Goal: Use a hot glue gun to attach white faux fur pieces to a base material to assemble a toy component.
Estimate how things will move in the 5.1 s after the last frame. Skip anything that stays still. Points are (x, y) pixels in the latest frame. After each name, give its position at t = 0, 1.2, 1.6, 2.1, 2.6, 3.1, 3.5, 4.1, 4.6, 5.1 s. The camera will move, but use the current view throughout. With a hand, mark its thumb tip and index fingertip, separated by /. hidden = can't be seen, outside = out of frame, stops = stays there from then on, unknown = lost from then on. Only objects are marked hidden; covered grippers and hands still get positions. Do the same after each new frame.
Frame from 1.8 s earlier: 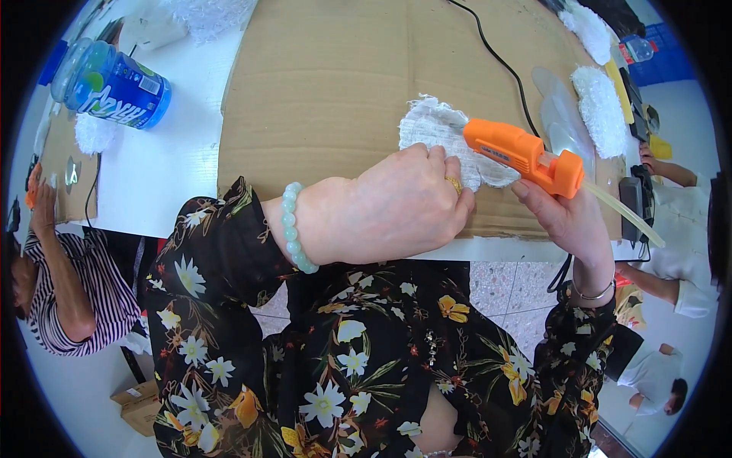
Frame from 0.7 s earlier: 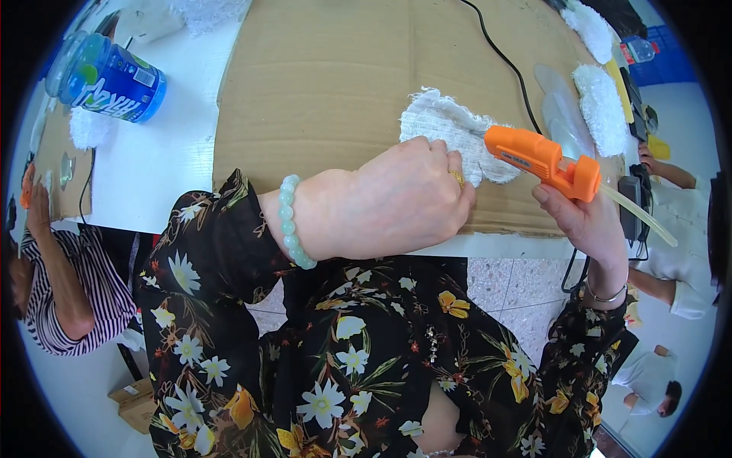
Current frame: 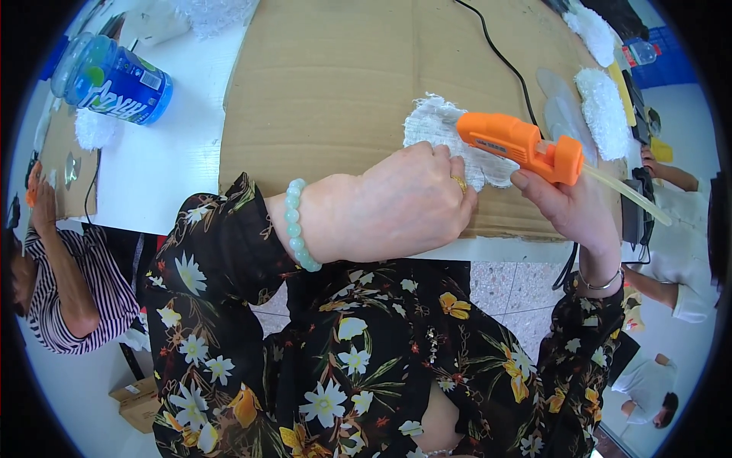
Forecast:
orange hot glue gun: (515, 141) (512, 136) (548, 152) (532, 158) (550, 150) (569, 128) (545, 122) stops
white two-lobed faux fur piece: (456, 147) (457, 145) (464, 143) (464, 144) (464, 145) (472, 154) (447, 145) (465, 152) stops
left hand: (435, 207)/(436, 191) (438, 208)/(439, 191) (439, 206)/(442, 187) (440, 204)/(448, 181) (441, 203)/(449, 183) (435, 133)/(462, 120) (439, 112)/(449, 108) (425, 159)/(451, 150) (419, 139)/(442, 106) (431, 135)/(450, 99)
right hand: (514, 182)/(523, 163) (513, 178)/(521, 153) (544, 193)/(550, 172) (530, 195)/(538, 176) (548, 191)/(553, 180) (572, 140)/(543, 151) (543, 123)/(517, 138) (536, 122)/(515, 138) stops

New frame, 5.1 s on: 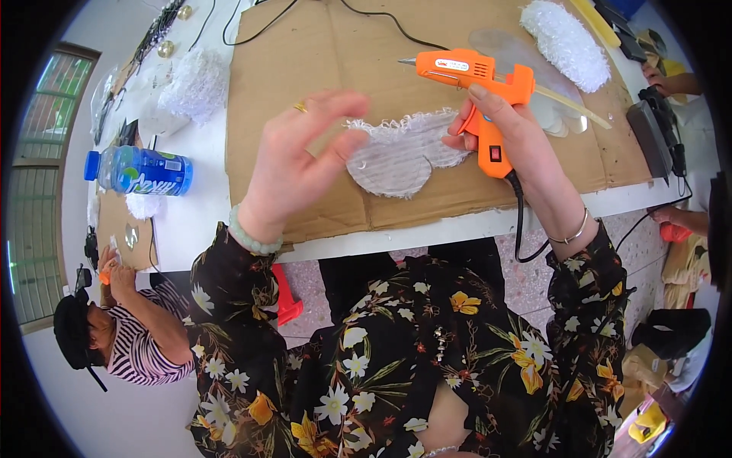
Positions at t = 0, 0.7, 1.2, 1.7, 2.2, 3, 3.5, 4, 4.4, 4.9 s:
orange hot glue gun: (482, 79) (496, 152) (487, 146) (497, 146) (489, 146) (514, 144) (533, 140) (528, 146) (532, 146) (536, 147)
white two-lobed faux fur piece: (405, 149) (411, 152) (412, 155) (418, 154) (414, 155) (419, 155) (417, 155) (421, 154) stops
left hand: (364, 143)/(365, 106) (381, 127)/(405, 110) (390, 137)/(413, 113) (401, 153)/(421, 117) (397, 154)/(417, 115) (403, 151)/(428, 114) (401, 153)/(428, 114) (405, 150)/(432, 111) (404, 152)/(432, 115) (405, 151)/(440, 115)
right hand: (474, 85)/(466, 113) (497, 192)/(500, 179) (488, 183)/(500, 173) (496, 181)/(506, 171) (493, 181)/(498, 162) (515, 178)/(523, 166) (531, 175)/(539, 164) (530, 184)/(535, 170) (534, 183)/(540, 169) (536, 182)/(546, 171)

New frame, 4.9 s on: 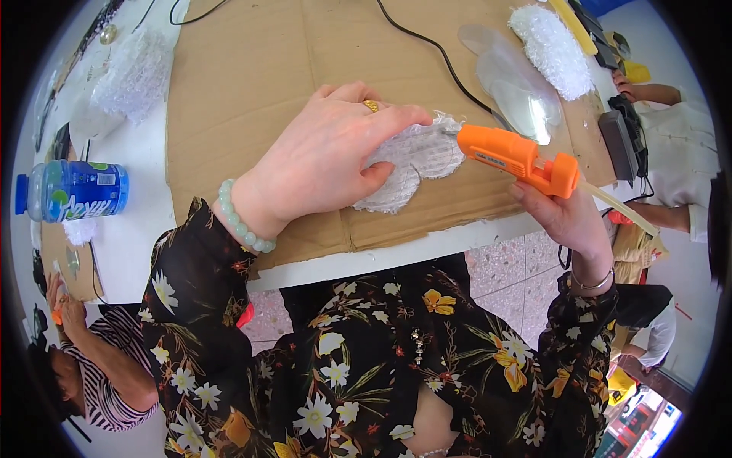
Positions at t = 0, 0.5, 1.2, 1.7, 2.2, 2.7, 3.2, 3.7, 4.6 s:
orange hot glue gun: (516, 156) (516, 158) (487, 159) (560, 162) (570, 138) (559, 134) (547, 128) stops
white two-lobed faux fur piece: (403, 159) (403, 160) (404, 161) (408, 161) (401, 160) (383, 148) (373, 139) (364, 141) (365, 137)
left hand: (380, 154)/(426, 118) (380, 154)/(430, 121) (379, 155)/(428, 120) (382, 157)/(438, 114) (384, 170)/(445, 146) (378, 179)/(455, 164) (378, 130)/(434, 119) (347, 85)/(387, 56) (311, 135)/(355, 71)
right hand: (514, 192)/(521, 179) (513, 190)/(519, 177) (491, 197)/(493, 169) (552, 193)/(544, 192) (575, 152)/(550, 166) (560, 149)/(533, 154) (543, 146)/(519, 139) (538, 141)/(515, 139) (544, 139)/(519, 144)

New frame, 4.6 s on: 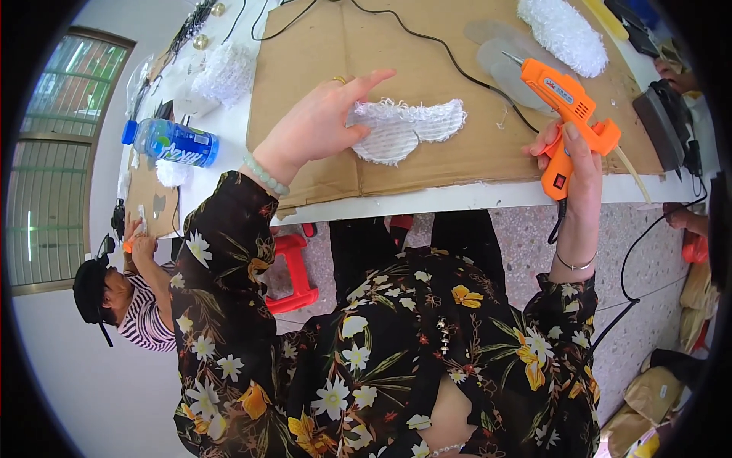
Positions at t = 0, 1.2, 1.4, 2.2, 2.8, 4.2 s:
orange hot glue gun: (572, 108) (569, 107) (570, 109) (559, 99) (483, 79) (399, 104)
white two-lobed faux fur piece: (401, 127) (362, 118) (362, 130) (361, 124) (380, 129) (376, 134)
left hand: (360, 126)/(390, 73) (326, 133)/(319, 72) (320, 162)/(298, 102) (347, 186)/(370, 156) (372, 193)/(399, 182) (382, 198)/(401, 180)
right hand: (572, 122)/(551, 132) (569, 126)/(548, 134) (571, 127)/(552, 136) (560, 121)/(540, 126) (479, 100)/(472, 99) (416, 129)/(411, 108)

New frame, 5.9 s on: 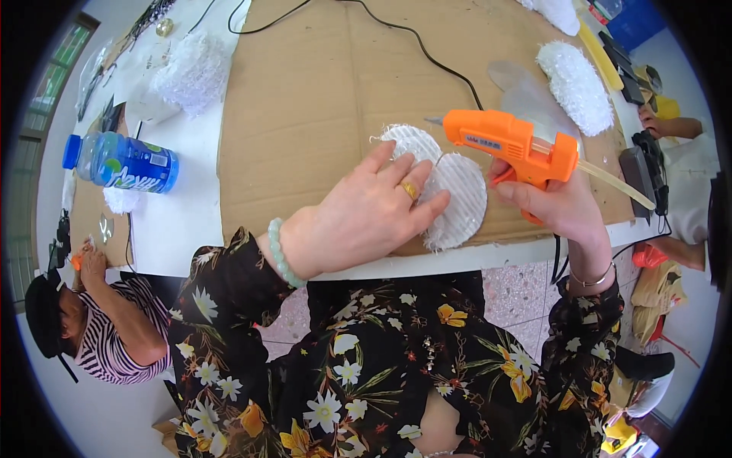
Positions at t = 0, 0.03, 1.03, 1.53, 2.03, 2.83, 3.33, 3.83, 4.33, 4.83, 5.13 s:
orange hot glue gun: (511, 142) (509, 145) (496, 175) (494, 171) (508, 166) (519, 164) (527, 172) (525, 177) (556, 143) (509, 135) (500, 131)
white two-lobed faux fur piece: (432, 183) (434, 185) (451, 206) (451, 203) (450, 201) (448, 196) (445, 193) (443, 193) (442, 192) (433, 183) (429, 181)
left hand: (411, 215)/(437, 191) (411, 218)/(438, 194) (414, 251)/(446, 223) (423, 252)/(449, 219) (423, 249)/(458, 221) (426, 247)/(451, 213) (424, 238)/(447, 209) (421, 232)/(439, 208) (418, 232)/(438, 207) (362, 156)/(380, 124) (375, 143)/(392, 108)
right hand: (501, 191)/(499, 165) (501, 192)/(499, 170) (495, 211)/(504, 197) (494, 206)/(505, 192) (505, 205)/(515, 186) (519, 204)/(526, 176) (529, 208)/(537, 181) (529, 212)/(542, 192) (542, 199)/(544, 180) (497, 152)/(479, 150) (487, 149)/(471, 145)

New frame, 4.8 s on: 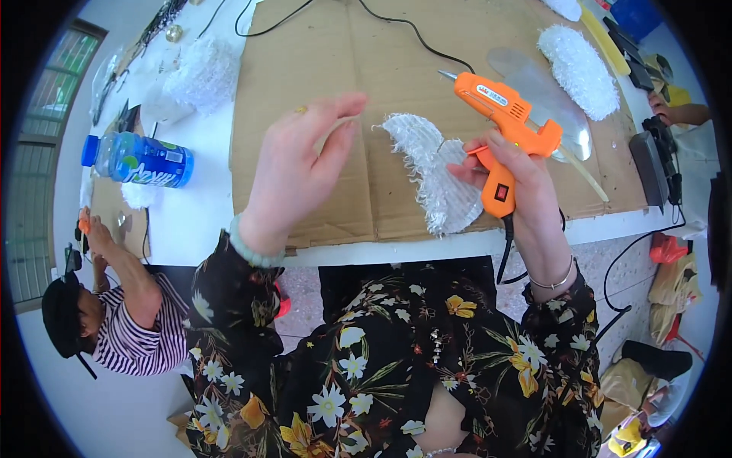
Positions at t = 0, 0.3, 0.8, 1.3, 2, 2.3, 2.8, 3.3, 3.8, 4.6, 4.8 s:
orange hot glue gun: (508, 117) (499, 113) (494, 117) (496, 118) (496, 120) (514, 124) (508, 126) (516, 129) (524, 133) (508, 127) (505, 129)
white two-lobed faux fur piece: (433, 169) (430, 168) (432, 170) (431, 171) (429, 174) (432, 176) (435, 183) (439, 186) (443, 189) (438, 198) (433, 197)
left hand: (359, 145)/(373, 112) (375, 133)/(389, 97) (384, 140)/(421, 109) (385, 131)/(427, 94) (379, 98)/(402, 60) (394, 123)/(441, 94) (384, 134)/(432, 97) (402, 117)/(418, 79) (420, 134)/(421, 134) (392, 184)/(408, 174) (395, 172)/(417, 160)
right hand: (496, 134)/(479, 134) (486, 132)/(471, 130) (479, 134)/(466, 130) (479, 135)/(469, 134) (480, 138)/(470, 141) (497, 141)/(482, 140) (493, 144)/(481, 144) unknown

